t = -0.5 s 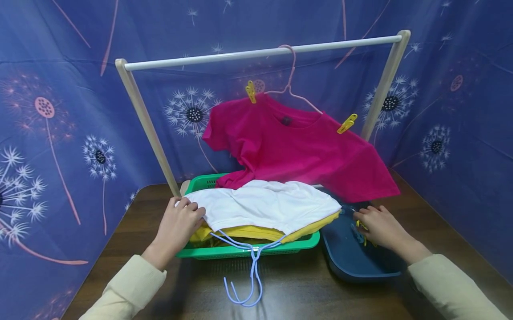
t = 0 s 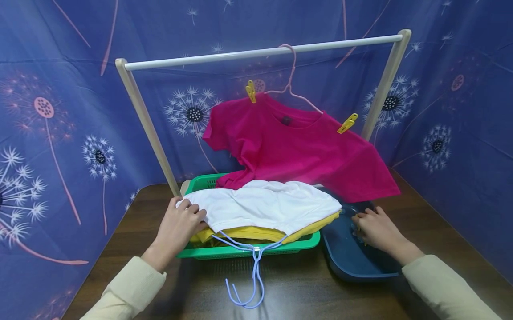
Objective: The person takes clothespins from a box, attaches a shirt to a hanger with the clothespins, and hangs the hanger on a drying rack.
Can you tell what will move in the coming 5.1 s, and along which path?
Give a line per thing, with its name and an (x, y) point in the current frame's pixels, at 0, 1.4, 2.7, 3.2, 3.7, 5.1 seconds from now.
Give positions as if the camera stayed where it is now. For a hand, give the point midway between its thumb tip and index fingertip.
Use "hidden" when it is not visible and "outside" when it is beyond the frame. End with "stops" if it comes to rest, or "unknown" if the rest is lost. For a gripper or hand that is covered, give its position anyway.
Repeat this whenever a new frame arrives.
white T-shirt on a blue hanger: (265, 205) (265, 197) (265, 194) stops
light blue clothespin: hidden hidden (347, 212) (348, 207) (350, 197) (322, 181)
left hand: (208, 222) (206, 211) (208, 201) (208, 198) stops
right hand: (362, 232) (357, 235) (355, 223) (355, 214) (359, 199) (334, 183)

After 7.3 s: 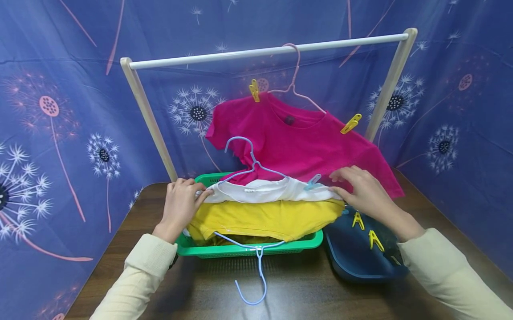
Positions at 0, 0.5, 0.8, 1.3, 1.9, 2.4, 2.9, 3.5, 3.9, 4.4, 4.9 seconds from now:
yellow clothespin: (375, 240) (375, 240) (375, 240) (375, 240) (375, 240) (375, 240) (370, 240) (364, 240) (363, 237) (362, 229) (356, 212)
left hand: (213, 193) (212, 193) (211, 193) (202, 192) (198, 193) stops
right hand: (339, 187) (356, 203) (361, 213) (367, 225) (371, 237) (377, 241) (374, 246) (366, 246) (366, 243) (364, 234) (359, 218)

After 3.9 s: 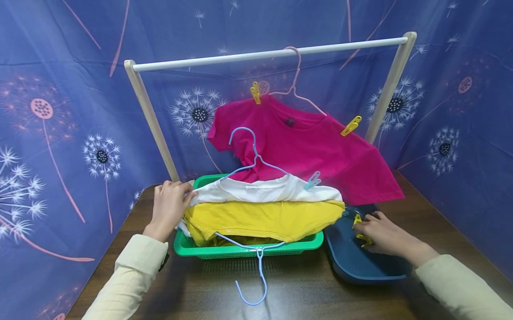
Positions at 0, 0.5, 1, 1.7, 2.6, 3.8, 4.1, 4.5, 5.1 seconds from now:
yellow clothespin: (364, 238) (362, 230) (357, 212) (344, 185) (305, 180) (240, 187) (227, 181) (214, 177) (209, 175)
right hand: (367, 245) (364, 235) (360, 219) (348, 190) (307, 185) (242, 193) (230, 186) (217, 180) (215, 175)

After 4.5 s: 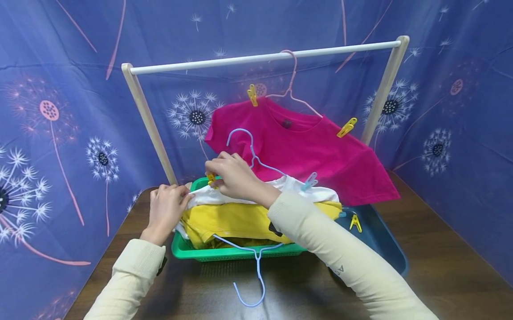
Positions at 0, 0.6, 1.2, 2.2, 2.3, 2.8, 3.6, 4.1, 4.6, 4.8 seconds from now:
right hand: (214, 182) (212, 177) (211, 180) (210, 185) (210, 185) (216, 180) (255, 181) (292, 175) (317, 179) (322, 182)

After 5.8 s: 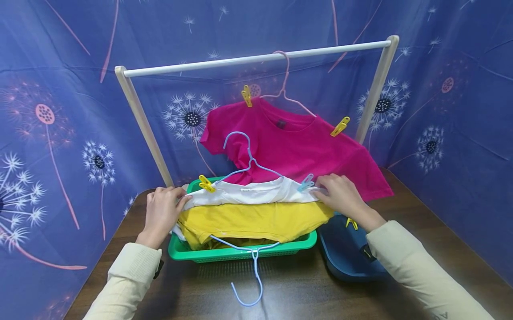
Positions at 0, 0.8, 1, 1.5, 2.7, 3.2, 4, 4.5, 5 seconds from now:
white T-shirt on a blue hanger: (254, 193) (251, 185) (250, 182) (249, 175) (245, 160) (246, 159) (251, 167) (255, 167) (257, 166)
light blue clothespin: (306, 182) (305, 168) (304, 163) (303, 148) (305, 118) (305, 117) (303, 127) stops
yellow clothespin: (207, 184) (203, 172) (201, 167) (195, 151) (192, 109) (196, 106) (202, 119) (211, 115) (210, 116)
left hand: (191, 198) (187, 189) (185, 184) (178, 168) (174, 121) (177, 115) (187, 133) (190, 138) (191, 154)
right hand: (320, 193) (321, 178) (320, 172) (320, 157) (322, 129) (322, 130) (322, 138) (326, 140) (345, 151)

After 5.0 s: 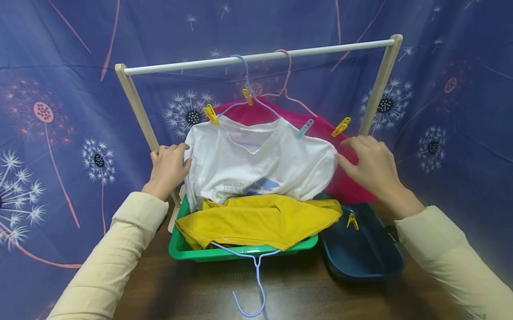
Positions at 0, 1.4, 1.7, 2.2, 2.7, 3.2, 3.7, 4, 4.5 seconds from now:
left hand: (192, 153) (208, 222) (205, 233) (209, 237) (207, 231) (209, 231) (207, 227) (206, 225) (203, 222)
right hand: (347, 151) (359, 209) (359, 214) (357, 221) (357, 224) (356, 225) (357, 224) (358, 225) (353, 234)

